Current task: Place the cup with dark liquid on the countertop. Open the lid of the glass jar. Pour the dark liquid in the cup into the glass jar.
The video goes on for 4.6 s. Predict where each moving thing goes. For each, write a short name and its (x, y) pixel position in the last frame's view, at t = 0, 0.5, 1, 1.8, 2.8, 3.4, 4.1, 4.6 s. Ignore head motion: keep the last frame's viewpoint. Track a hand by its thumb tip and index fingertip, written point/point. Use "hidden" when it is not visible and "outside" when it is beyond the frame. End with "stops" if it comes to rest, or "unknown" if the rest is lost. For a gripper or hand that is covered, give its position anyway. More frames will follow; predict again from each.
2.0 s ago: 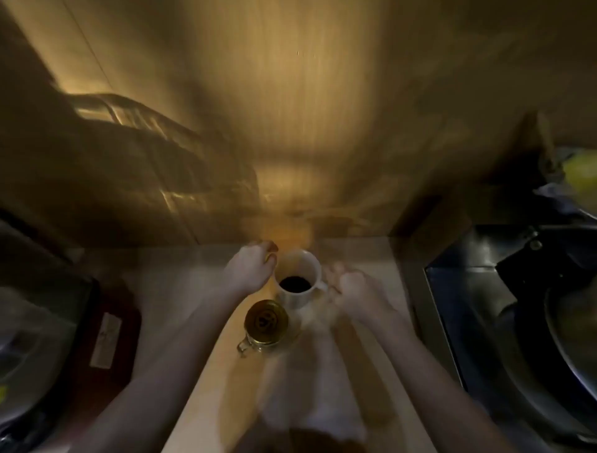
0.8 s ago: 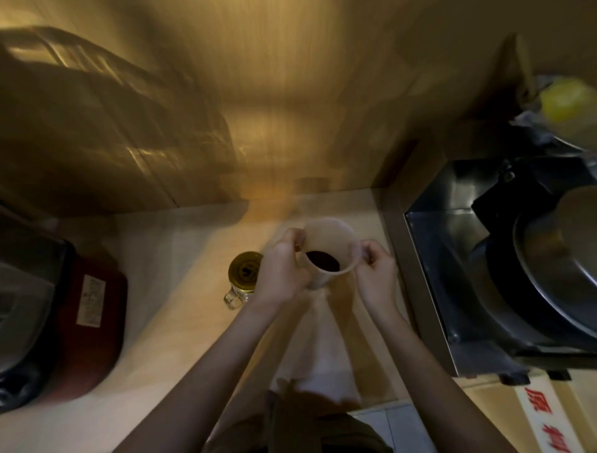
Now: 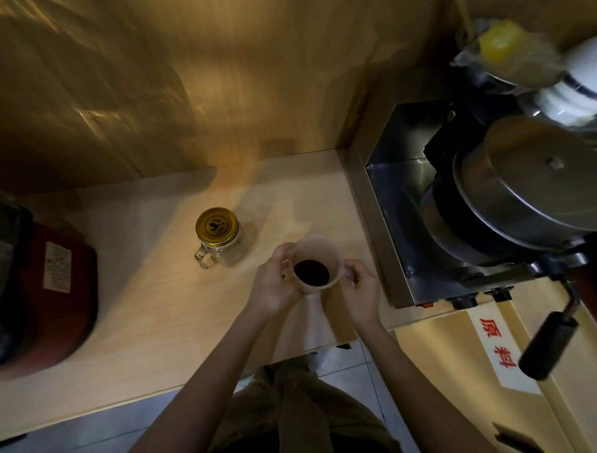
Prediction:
translucent plastic measuring cup: (315, 265) (311, 264) (311, 264) (311, 264) (311, 264) (311, 264) (313, 268) (301, 258)
gold metal jar lid: (216, 226) (216, 226) (215, 227) (229, 218) (265, 232) (262, 226) stops
left hand: (306, 280)/(297, 246) (236, 252)/(246, 239) (235, 260)/(192, 223) (241, 245)/(218, 218) (241, 251)/(213, 224) (242, 253)/(214, 224) (243, 254)/(217, 223) (239, 254)/(204, 220)
right hand: (341, 273)/(335, 267) (299, 237)/(297, 226) (195, 246)/(208, 190) (213, 233)/(216, 202) (270, 244)/(254, 214) (261, 217)/(258, 198) (332, 262)/(330, 267) (326, 255)/(325, 272)

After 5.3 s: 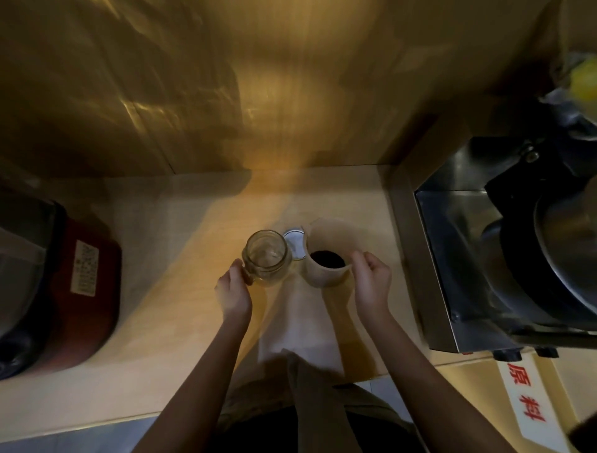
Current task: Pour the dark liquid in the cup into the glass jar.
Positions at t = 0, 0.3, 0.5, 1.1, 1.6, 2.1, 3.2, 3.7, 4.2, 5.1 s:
translucent plastic measuring cup: (329, 251) (333, 242) (335, 235) (344, 114) (324, 76) (321, 54) (312, 45) (312, 42) (313, 35) (312, 8)
glass jar with handle: (267, 257) (267, 254) (267, 247) (248, 207) (258, 199) (264, 183) (267, 176) (267, 171) (269, 167) (269, 164)
left hand: (236, 261)/(252, 279) (234, 251)/(245, 267) (230, 229)/(241, 257) (205, 152)/(204, 205) (203, 136)/(203, 201) (213, 118)/(213, 180) (215, 116)/(220, 164) (216, 112)/(220, 160) (220, 104)/(225, 153) (218, 99)/(223, 147)
right hand: (351, 254)/(359, 274) (358, 241)/(362, 263) (369, 210)/(357, 240) (378, 28)/(389, 78) outside/(359, 35) outside/(357, 0) outside outside outside outside

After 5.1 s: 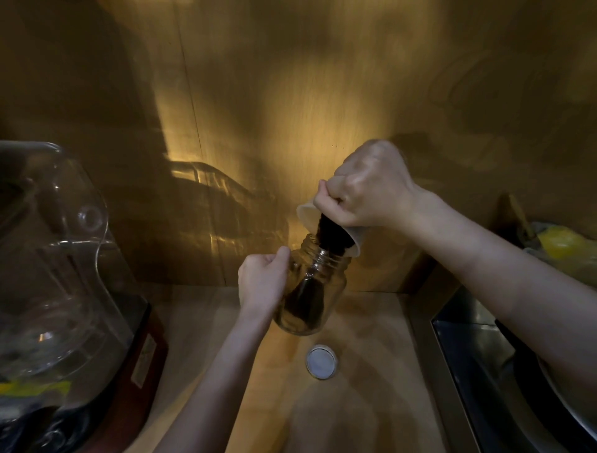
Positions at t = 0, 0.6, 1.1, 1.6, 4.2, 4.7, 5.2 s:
translucent plastic measuring cup: (341, 215) (342, 208) (341, 206) (344, 197) (344, 164) (341, 185) (338, 205)
glass jar with handle: (311, 287) (310, 284) (310, 284) (311, 284) (309, 268) (308, 285) (304, 286)
left hand: (285, 247)/(284, 274) (286, 244)/(286, 271) (285, 246)/(284, 273) (285, 244)/(284, 271) (279, 233)/(280, 260) (280, 246)/(284, 272) (273, 252)/(277, 272)
right hand: (319, 172)/(349, 198) (317, 169)/(349, 195) (314, 172)/(345, 197) (313, 175)/(345, 197) (318, 156)/(349, 175) unknown

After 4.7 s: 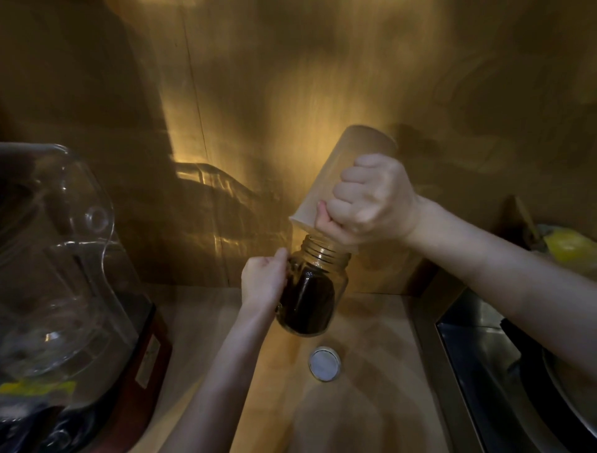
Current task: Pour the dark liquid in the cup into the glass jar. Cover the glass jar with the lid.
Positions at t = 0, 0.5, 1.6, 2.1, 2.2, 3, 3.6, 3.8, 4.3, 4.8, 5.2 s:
translucent plastic measuring cup: (347, 187) (344, 207) (302, 305) (303, 312) stops
glass jar with handle: (312, 287) (309, 288) (287, 366) (291, 374) (290, 373) (290, 376) (288, 375) (289, 375) (280, 379) stops
gold metal jar lid: (325, 364) (325, 364) (325, 364) (325, 364) (325, 364) (322, 364) (327, 367) (317, 363) (287, 367) stops
left hand: (284, 248)/(289, 274) (278, 254)/(281, 274) (258, 354)/(263, 366) (265, 362)/(270, 378) (265, 363)/(269, 379) (258, 357)/(264, 362) (302, 400)/(280, 353) stops

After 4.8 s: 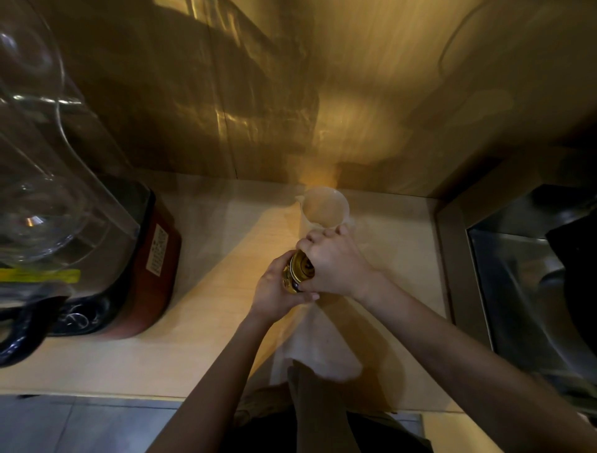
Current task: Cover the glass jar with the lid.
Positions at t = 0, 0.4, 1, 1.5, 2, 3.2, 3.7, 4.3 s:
glass jar with handle: (298, 275) (298, 274) (298, 275) (302, 274) (303, 275) (301, 274) (303, 274) (313, 278)
left hand: (320, 297)/(295, 250) (320, 297)/(294, 250) (321, 296)/(296, 250) (321, 296)/(298, 251) (320, 295)/(298, 252) (322, 295)/(299, 252) (323, 295)/(300, 252) (314, 248)/(301, 227)
right hand: (298, 280)/(302, 244) (285, 267)/(309, 240) (285, 265)/(308, 240) (308, 286)/(318, 245) (301, 285)/(324, 241) (310, 289)/(311, 240) (303, 287)/(311, 242) (348, 239)/(350, 224)

